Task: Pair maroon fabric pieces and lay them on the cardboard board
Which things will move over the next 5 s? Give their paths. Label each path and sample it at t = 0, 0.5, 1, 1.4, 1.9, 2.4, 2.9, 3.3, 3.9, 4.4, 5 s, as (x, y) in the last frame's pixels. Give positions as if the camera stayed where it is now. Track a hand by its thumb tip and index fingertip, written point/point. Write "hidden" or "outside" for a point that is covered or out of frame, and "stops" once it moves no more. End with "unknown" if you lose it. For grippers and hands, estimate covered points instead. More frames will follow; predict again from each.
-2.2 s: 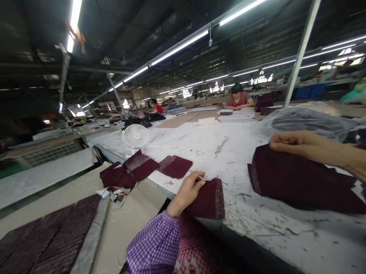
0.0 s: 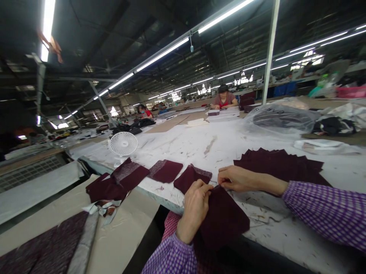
maroon fabric piece: (222, 217) (229, 209) (229, 209) (230, 209) (229, 208) (225, 210) (226, 212) (225, 212) (241, 177) hidden hidden
maroon fabric piece: (192, 177) (192, 177) (192, 177) (192, 177) (192, 177) (192, 177) (192, 177) (192, 177) (192, 177) (194, 183) (194, 186)
left hand: (208, 191)/(215, 188) (209, 186)/(216, 187) (209, 187)/(217, 186) (209, 188)/(218, 184) (205, 190)/(213, 190) (198, 194)/(204, 197) (191, 195)/(194, 192) (193, 197)/(198, 200) (192, 198)/(194, 193) (196, 189)/(199, 191) (188, 184)/(190, 189)
right hand: (225, 184)/(223, 188) (223, 178)/(224, 181) (223, 180)/(222, 182) (227, 176)/(217, 180) (223, 182)/(215, 186) unknown

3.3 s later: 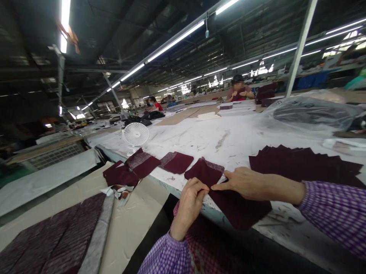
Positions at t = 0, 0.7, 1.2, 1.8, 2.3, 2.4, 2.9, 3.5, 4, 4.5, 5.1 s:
maroon fabric piece: (240, 207) (261, 174) hidden hidden hidden hidden hidden hidden hidden hidden hidden
maroon fabric piece: (204, 172) (204, 172) (206, 176) (206, 179) (180, 189) (170, 193) (214, 181) (218, 174) (227, 168) (228, 178) (226, 194)
left hand: (206, 189)/(211, 193) (205, 190)/(206, 185) (209, 182)/(212, 184) (201, 176)/(202, 181) unknown
right hand: (233, 183)/(211, 187) (254, 160)/(259, 163) unknown

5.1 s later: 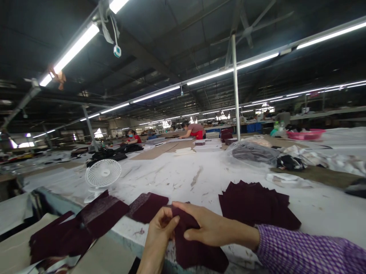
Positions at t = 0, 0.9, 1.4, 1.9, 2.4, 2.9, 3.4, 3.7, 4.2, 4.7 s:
maroon fabric piece: (196, 244) (196, 256) (198, 254) (200, 248) (201, 249) (201, 250) (186, 259) (204, 237) (205, 242) (203, 242)
left hand: (183, 213)/(176, 217) (151, 219)/(164, 220) (188, 224)/(192, 220) (190, 219)/(196, 218) (190, 219)/(196, 218) (191, 219)/(197, 220) (180, 225)/(185, 224) (190, 212)/(195, 210) (187, 221)/(190, 219) (180, 225)/(184, 229)
right hand: (188, 239)/(173, 202) (194, 241)/(194, 237) (201, 217)/(199, 219) (201, 211)/(199, 216) (200, 212)/(201, 216) (207, 210)/(200, 214) unknown

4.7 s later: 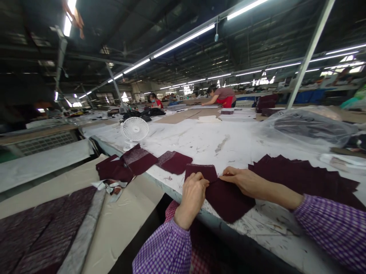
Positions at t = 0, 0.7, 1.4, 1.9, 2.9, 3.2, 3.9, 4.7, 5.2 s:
maroon fabric piece: (229, 199) (228, 200) (228, 199) (227, 199) (214, 201) (213, 201) (215, 197) stops
left hand: (207, 182)/(210, 186) (198, 183)/(201, 181) (195, 185)/(200, 187) (194, 185)/(201, 183) (206, 178)/(202, 179) (211, 180)/(208, 176) (211, 178)/(215, 174) (207, 175)/(213, 175) (207, 175)/(213, 178)
right hand: (235, 180)/(217, 180) (230, 182)/(208, 184) (225, 181)/(202, 186) (222, 186)/(215, 182) (230, 203)/(220, 202) (230, 202)/(221, 201) (223, 171)/(218, 173) (220, 173)/(220, 175) (225, 175)/(214, 176)

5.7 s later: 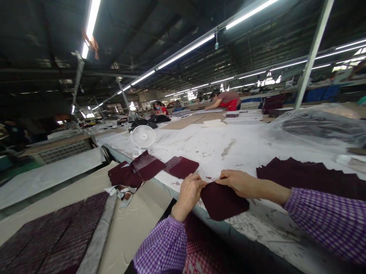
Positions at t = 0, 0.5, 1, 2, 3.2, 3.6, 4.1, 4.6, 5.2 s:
maroon fabric piece: (223, 200) (223, 201) (223, 201) (284, 182) hidden hidden hidden hidden hidden
maroon fabric piece: (182, 167) (182, 167) (182, 167) (194, 172) (203, 180) (213, 177) (233, 146) (217, 199) (227, 201)
left hand: (205, 182)/(209, 187) (193, 184)/(196, 183) (193, 185)/(198, 187) (191, 181)/(195, 182) (178, 176)/(182, 176) (202, 190)/(205, 189) (196, 177)/(199, 176) (203, 181)/(200, 173) (201, 168)/(206, 172)
right hand: (231, 184)/(215, 185) (223, 183)/(207, 185) (218, 183)/(203, 187) (266, 162)/(260, 152) (214, 184)/(217, 189) (213, 167)/(217, 172) (245, 124)/(245, 128) (222, 199)/(210, 197) (231, 184)/(218, 172)

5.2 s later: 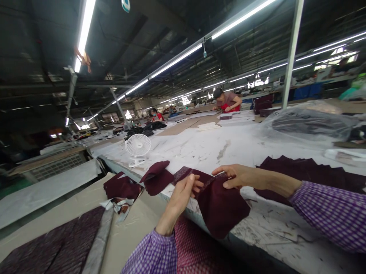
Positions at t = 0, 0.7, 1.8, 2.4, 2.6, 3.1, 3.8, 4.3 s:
maroon fabric piece: (223, 205) (227, 206) (232, 207) (231, 208) (232, 207) (228, 207) stops
left hand: (195, 174)/(201, 178) (220, 181)/(220, 184) (217, 186)/(221, 183) (216, 186)/(221, 186) (216, 186)/(221, 187) (207, 189)/(212, 188) (200, 191)/(204, 195) (194, 193)/(200, 194)
right hand: (225, 188)/(212, 176) (230, 189)/(218, 180) (230, 179)/(230, 182) (233, 183)/(230, 185) (234, 177)/(225, 180) (232, 186)/(220, 187) (222, 188)/(205, 191) (218, 188)/(201, 194)

